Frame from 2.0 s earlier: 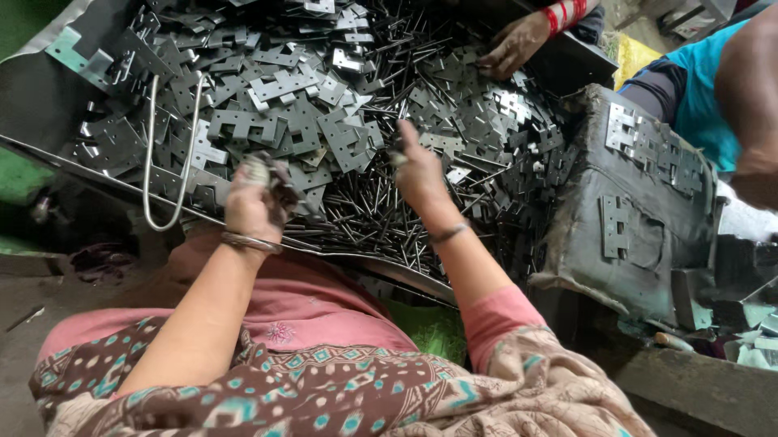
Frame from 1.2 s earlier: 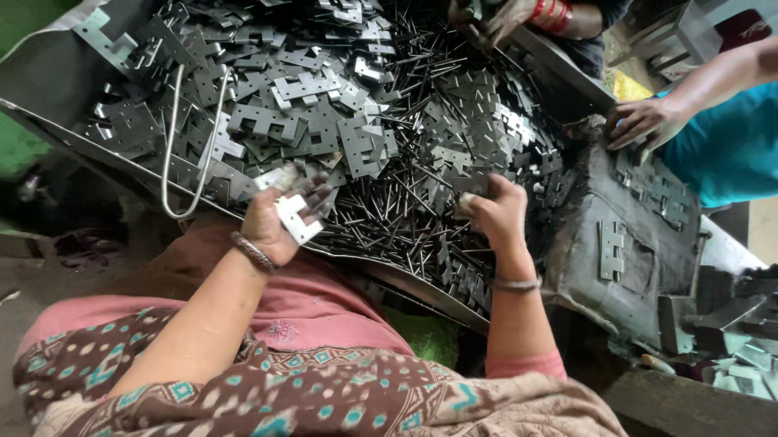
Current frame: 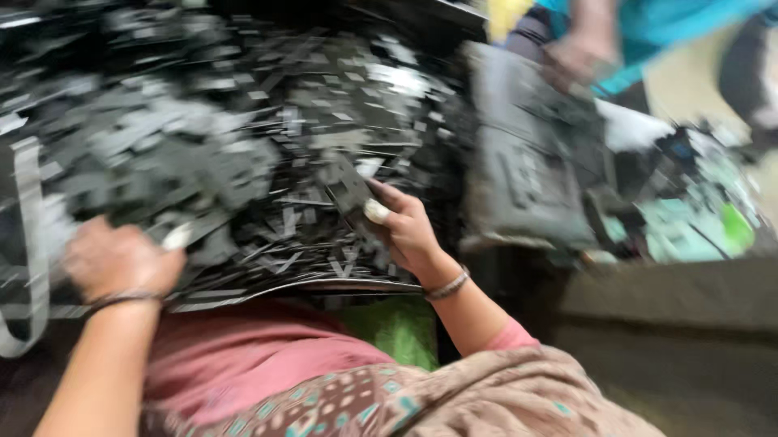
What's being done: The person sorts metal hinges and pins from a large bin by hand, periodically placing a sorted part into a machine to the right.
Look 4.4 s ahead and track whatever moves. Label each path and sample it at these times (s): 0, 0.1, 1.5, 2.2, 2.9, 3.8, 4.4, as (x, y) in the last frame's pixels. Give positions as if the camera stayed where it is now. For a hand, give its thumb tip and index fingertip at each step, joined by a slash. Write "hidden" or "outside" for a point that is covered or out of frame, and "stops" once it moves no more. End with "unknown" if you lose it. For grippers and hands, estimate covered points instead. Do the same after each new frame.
large steel hinge leaf: (350, 194) (423, 167) (518, 181) (518, 181) hidden hidden hidden
small steel hinge leaf: (345, 185) (414, 158) hidden hidden hidden hidden hidden
large steel hinge leaf: hidden hidden (310, 226) (282, 244) (388, 203) (532, 178) hidden
small steel hinge leaf: hidden hidden (364, 186) (297, 225) (386, 191) hidden hidden
large steel hinge leaf: hidden hidden hidden hidden (221, 173) (130, 248) (273, 249)
left hand: (184, 241)/(132, 250) (177, 236)/(124, 237) (296, 224)/(303, 208) (256, 221)/(278, 212) (236, 206)/(244, 185) (141, 261)/(119, 203) (259, 250)/(265, 247)
right hand: (368, 209)/(360, 180) (430, 189)/(431, 157) (371, 196)/(360, 183) (319, 233)/(315, 200) (395, 213)/(394, 185) (328, 206)/(332, 170) (344, 165)/(346, 151)

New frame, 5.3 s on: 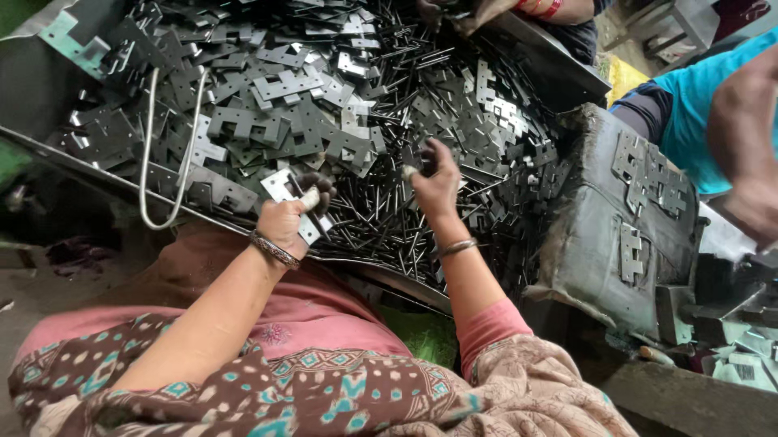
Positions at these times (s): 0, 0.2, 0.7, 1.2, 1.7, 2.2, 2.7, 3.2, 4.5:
large steel hinge leaf: (295, 204) (302, 211) (335, 226) (627, 216) (641, 251) (641, 251) (641, 251) (641, 251) hidden
small steel hinge leaf: (419, 161) (454, 161) (344, 235) (628, 204) hidden hidden hidden hidden hidden
large steel hinge leaf: hidden hidden hidden hidden (309, 202) (335, 206) (299, 191) (351, 218) (434, 240)
small steel hinge leaf: hidden hidden hidden hidden hidden hidden (450, 226) (458, 238) (439, 241)
left hand: (312, 190)/(312, 178) (316, 198)/(326, 179) (324, 203)/(338, 200) (288, 228)/(307, 183) (271, 210)/(305, 187) (310, 210)/(345, 191) (303, 225)/(321, 174) (348, 212)/(347, 213) (396, 287)/(394, 231)
right hand: (410, 170)/(425, 140) (463, 149)/(470, 125) (354, 245)/(332, 206) (622, 224)/(649, 200) (499, 205)/(512, 182) (444, 183)/(434, 150) (450, 233)/(444, 221) (476, 235)/(463, 228) (451, 237)/(440, 212)

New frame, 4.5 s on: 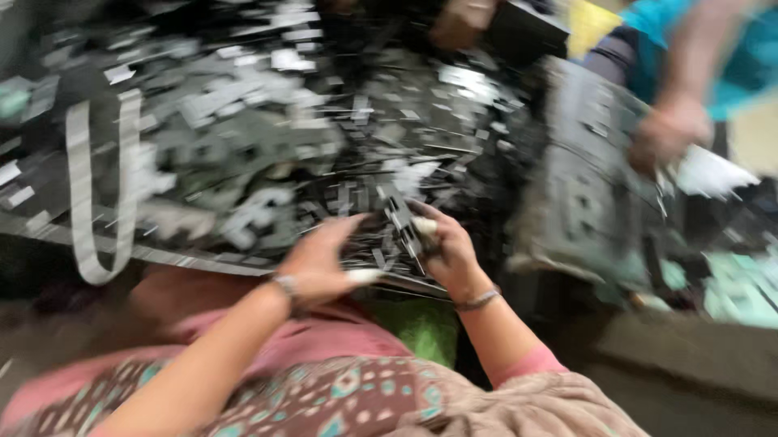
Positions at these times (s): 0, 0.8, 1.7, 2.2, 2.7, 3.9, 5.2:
large steel hinge leaf: (399, 225) (600, 209) hidden hidden hidden hidden hidden
large steel hinge leaf: hidden (313, 221) (322, 226) (263, 217) (425, 187) (613, 207) hidden
small steel hinge leaf: hidden hidden (397, 173) (383, 183) (429, 195) hidden hidden
large steel hinge leaf: (255, 216) (255, 216) (255, 216) (255, 216) (255, 216) (298, 225) (325, 208)
left hand: (369, 278)/(359, 221) (308, 221)/(325, 213) (311, 225)/(313, 224) (278, 193)/(290, 182) (345, 238)/(338, 198) (291, 227)/(294, 209) (328, 203)/(321, 195)
right hand: (415, 220)/(403, 195) (436, 190)/(444, 166) (402, 176)/(409, 151) (391, 199)/(385, 170) (444, 203)/(434, 174) (438, 175)/(435, 162) (345, 242)/(330, 208)

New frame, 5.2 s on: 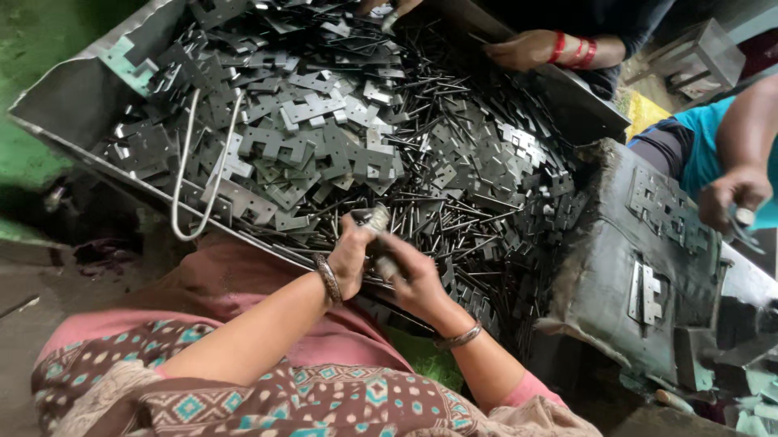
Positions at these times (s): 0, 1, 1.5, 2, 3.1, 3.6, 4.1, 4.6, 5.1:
large steel hinge leaf: (372, 231) (671, 304) (671, 304) (671, 304) hidden hidden hidden hidden hidden
large steel hinge leaf: hidden hidden (352, 187) (383, 240) (678, 273) (657, 289) stops
small steel hinge leaf: hidden hidden (460, 272) (483, 261) (681, 263) hidden hidden hidden hidden
large steel hinge leaf: hidden hidden hidden hidden (337, 181) (381, 220) (340, 215) (330, 220) (331, 220)
small steel hinge leaf: hidden hidden hidden hidden hidden hidden (478, 308) (480, 299) (483, 234)
left hand: (374, 228)/(368, 219) (364, 223)/(384, 212) (353, 213)/(369, 198) (373, 241)/(386, 230) (332, 212)/(325, 171) (373, 216)/(380, 210) (321, 176)/(361, 182) (310, 224)/(314, 212) (318, 230)/(314, 213)
right hand: (383, 266)/(378, 232) (488, 278)/(494, 251) (457, 287)/(460, 254) (506, 257)/(514, 233) (663, 307)/(701, 275) (483, 310)/(490, 283) (473, 331)/(496, 291) (486, 315)/(497, 292) (493, 246)/(492, 230)

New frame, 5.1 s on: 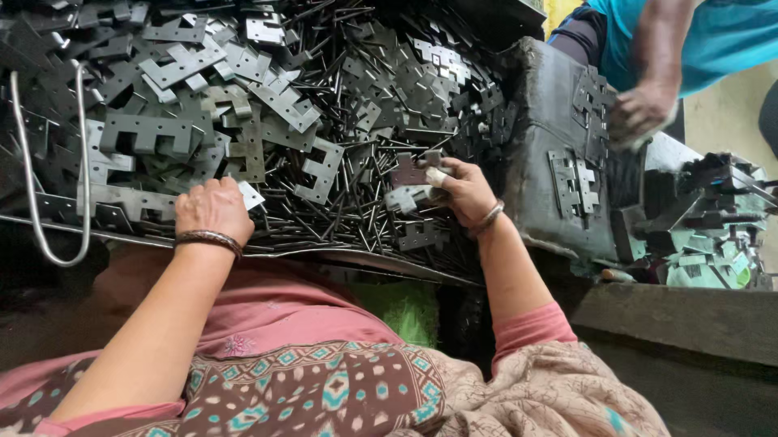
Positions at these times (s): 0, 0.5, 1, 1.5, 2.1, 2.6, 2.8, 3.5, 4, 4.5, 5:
large steel hinge leaf: (243, 195) (154, 197) (281, 226) (340, 228) (594, 153) (606, 175) (611, 186) (611, 186) (611, 186) hidden hidden
small steel hinge leaf: (416, 170) (437, 165) (322, 186) (342, 227) (591, 143) hidden hidden hidden hidden hidden hidden
large steel hinge leaf: (320, 170) (320, 170) (320, 170) (320, 170) (320, 170) (311, 187) (255, 175) (306, 212) (304, 220) (498, 162) hidden
small steel hinge leaf: hidden hidden hidden hidden hidden hidden (393, 192) (420, 208) (359, 183) (492, 154) hidden
left hand: (233, 210)/(224, 192) (159, 174)/(154, 162) (280, 200)/(306, 186) (321, 216)/(345, 217) (334, 222)/(335, 180) (295, 197)/(313, 183) (194, 159)/(213, 155) (290, 209)/(295, 209) (307, 207)/(320, 196) (237, 198)/(252, 164) (230, 209)/(242, 170)
right hand: (428, 180)/(424, 164) (446, 171)/(446, 153) (350, 225)/(342, 200) (362, 260)/(337, 223) (588, 180)/(602, 155) (554, 182)/(556, 158) (399, 225)/(398, 187) (418, 220)/(424, 202) (365, 203)/(366, 153) (492, 178)/(503, 146) (577, 173)/(584, 138)

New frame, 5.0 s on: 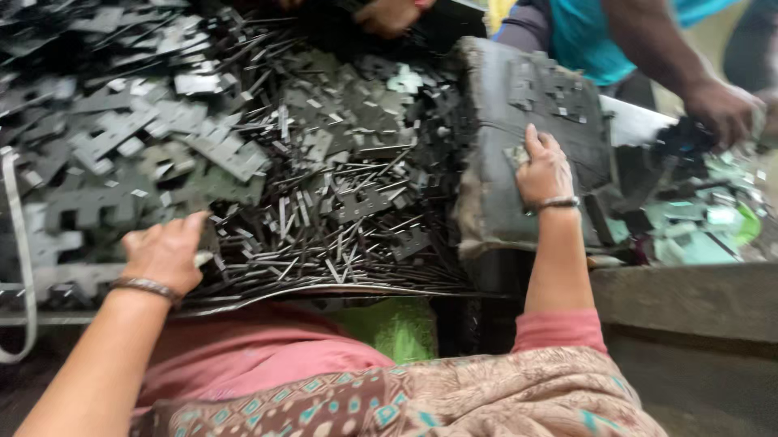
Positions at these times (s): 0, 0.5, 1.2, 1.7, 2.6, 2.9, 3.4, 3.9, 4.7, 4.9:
tarnished steel hinge leaf: (195, 198) (193, 197) (24, 244) (93, 243) (257, 247) (339, 215) (553, 162) (546, 172) stops
small steel hinge leaf: hidden hidden (367, 205) (342, 228) (273, 251) (343, 222) hidden hidden hidden hidden
large steel hinge leaf: hidden hidden hidden hidden hidden hidden hidden (235, 260) (226, 259) (238, 224)
small steel hinge leaf: hidden hidden hidden hidden hidden hidden hidden hidden (351, 207) (370, 196)
left hand: (194, 257)/(201, 216) (188, 251)/(199, 213) outside (68, 216)/(83, 189) (270, 234)/(263, 227) (221, 269)/(188, 255) (196, 264)/(185, 251) (226, 253)/(216, 246) (214, 248)/(223, 246) (239, 230)/(245, 220)
right hand: (530, 160)/(529, 126) (378, 212)/(367, 184) (372, 208)/(374, 174) (362, 236)/(334, 217) (282, 272)/(259, 245) (363, 243)/(346, 203) (532, 180)/(546, 142) (397, 211)/(390, 186) (380, 217)/(370, 190) (386, 212)/(378, 192)

